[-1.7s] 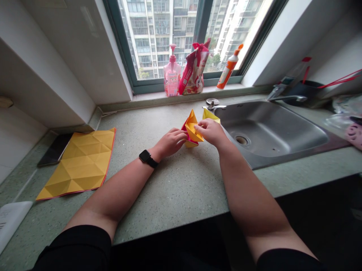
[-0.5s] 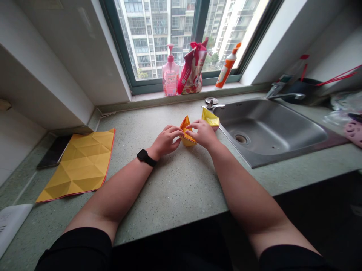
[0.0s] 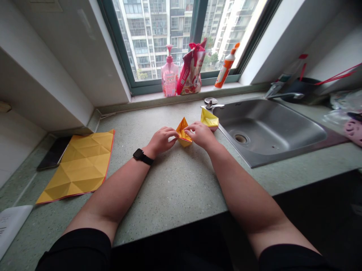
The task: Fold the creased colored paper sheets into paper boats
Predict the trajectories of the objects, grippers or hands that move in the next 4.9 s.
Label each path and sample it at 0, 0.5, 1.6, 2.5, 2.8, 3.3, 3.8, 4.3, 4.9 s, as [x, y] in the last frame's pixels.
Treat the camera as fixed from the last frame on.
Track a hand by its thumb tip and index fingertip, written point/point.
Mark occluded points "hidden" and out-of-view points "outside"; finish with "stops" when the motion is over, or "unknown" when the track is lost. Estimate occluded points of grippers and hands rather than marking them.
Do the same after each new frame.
golden-orange paper boat: [184, 133] [183, 132] [197, 120] [193, 123] stops
creased yellow paper sheet: [80, 165] [80, 165] [80, 165] [80, 165] [80, 165] [80, 165] [80, 165] [76, 163] [77, 157]
left hand: [176, 139]/[179, 139] [176, 138]/[177, 139] [188, 128]/[193, 126] [102, 154]/[106, 149] [89, 190]/[88, 180] [91, 192]/[91, 185] [94, 191]/[96, 187] [92, 188]/[96, 188] [83, 167]/[84, 169]
right hand: [184, 132]/[182, 131] [190, 125]/[187, 125] [231, 106]/[222, 105] [169, 140]/[166, 143] [162, 149]/[160, 152] [163, 148]/[162, 151] [163, 148]/[163, 150] [163, 148]/[163, 151] [164, 146]/[163, 147]

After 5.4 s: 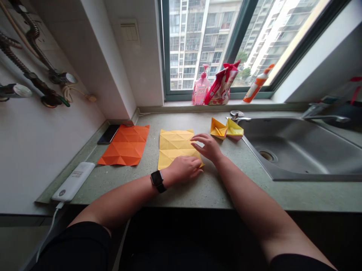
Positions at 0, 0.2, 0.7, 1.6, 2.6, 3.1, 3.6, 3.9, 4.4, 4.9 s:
left hand: [201, 172]/[196, 170] [195, 183]/[200, 175] [191, 188]/[200, 175] [192, 190]/[201, 174] [185, 178]/[192, 164] [176, 172]/[178, 167] [171, 159]/[170, 161] [169, 158]/[167, 147] [158, 148]/[160, 148] [158, 144]/[153, 134]
right hand: [191, 144]/[189, 142] [188, 150]/[186, 146] [181, 151]/[175, 148] [175, 131]/[174, 124] [187, 148]/[185, 143] [186, 148]/[183, 142] [191, 154]/[185, 146] [190, 150]/[185, 150] [194, 151]/[189, 150] [194, 149]/[192, 145]

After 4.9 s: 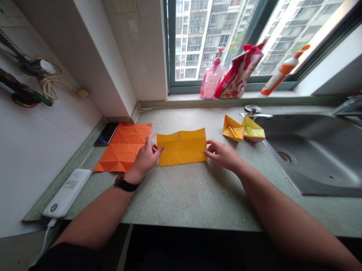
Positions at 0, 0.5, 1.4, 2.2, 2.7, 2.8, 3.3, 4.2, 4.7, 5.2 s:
left hand: [163, 147]/[156, 135] [182, 161]/[182, 146] [182, 165]/[184, 154] [183, 165]/[185, 158] [185, 171]/[187, 171] [184, 169]/[185, 170] [171, 169]/[164, 172] [176, 165]/[178, 160] [176, 163]/[176, 164] [169, 151]/[171, 152]
right hand: [204, 152]/[202, 148] [198, 152]/[195, 141] [190, 165]/[188, 147] [197, 153]/[194, 144] [190, 162]/[188, 151] [189, 162]/[187, 151] [189, 162]/[187, 151] [205, 158]/[199, 145] [203, 154]/[196, 150] [202, 150]/[200, 151]

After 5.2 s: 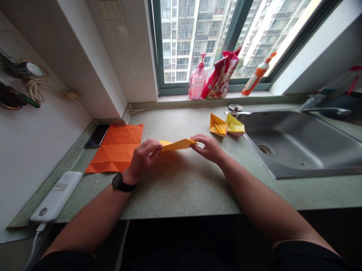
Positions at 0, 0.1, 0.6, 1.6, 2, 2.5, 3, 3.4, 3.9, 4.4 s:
creased yellow paper sheet: [176, 145] [177, 141] [178, 157] [184, 156] [181, 154] [178, 152] [178, 147] stops
left hand: [160, 148]/[162, 149] [157, 145]/[158, 147] [163, 147]/[160, 150] [165, 159]/[170, 154] [165, 156]/[168, 156] [162, 153]/[165, 153] [164, 154]/[165, 156] [164, 153]/[162, 144] [165, 153]/[168, 153] [169, 157]/[177, 154]
right hand: [191, 146]/[189, 147] [192, 143]/[192, 145] [192, 139]/[194, 140] [190, 148]/[188, 139] [194, 144]/[193, 134] [190, 150]/[183, 146] [191, 153]/[187, 153] [190, 151]/[189, 145] [190, 148]/[190, 132] [183, 151]/[181, 149]

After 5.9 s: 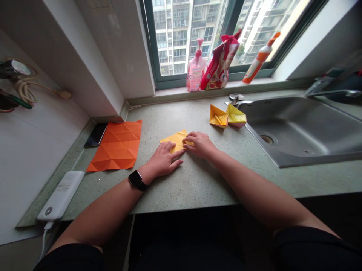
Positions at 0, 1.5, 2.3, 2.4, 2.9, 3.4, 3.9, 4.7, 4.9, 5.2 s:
creased yellow paper sheet: [176, 141] [177, 143] [177, 146] [177, 145] [177, 146] [172, 139] [163, 141] [173, 142] stops
left hand: [181, 162]/[185, 151] [169, 164]/[168, 164] [167, 156]/[165, 161] [165, 150]/[164, 152] [163, 146]/[162, 142] [158, 138]/[155, 137] [175, 154]/[177, 156] [172, 159]/[175, 162] [172, 160]/[175, 163] [172, 160]/[176, 159]
right hand: [184, 145]/[182, 144] [192, 145]/[192, 132] [188, 149]/[185, 151] [188, 150]/[185, 151] [189, 152]/[184, 149] [188, 144]/[183, 136] [181, 153]/[174, 148] [192, 149]/[187, 149] [192, 147]/[186, 142] [189, 145]/[184, 137]

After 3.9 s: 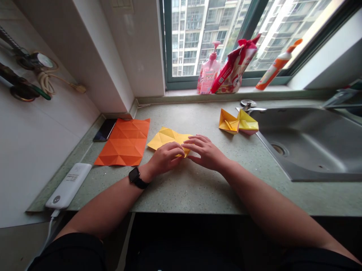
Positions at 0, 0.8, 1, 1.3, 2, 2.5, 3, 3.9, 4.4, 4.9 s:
creased yellow paper sheet: [171, 142] [180, 144] [181, 145] [181, 145] [180, 144] [180, 143] [182, 144] [181, 143] [181, 143] [182, 146]
left hand: [182, 156]/[184, 158] [178, 160]/[180, 164] [178, 162]/[181, 165] [178, 161]/[182, 161] [181, 164]/[186, 162] [180, 166]/[185, 165] [180, 166]/[185, 164] [185, 167]/[190, 157] [178, 165]/[177, 165] [165, 155]/[171, 154]
right hand: [188, 155]/[181, 150] [199, 152]/[193, 152] [199, 150]/[193, 145] [196, 148]/[192, 139] [189, 152]/[186, 141] [185, 156]/[185, 142] [193, 148]/[196, 132] [193, 148]/[185, 149] [191, 151]/[186, 152] [190, 153]/[189, 152]

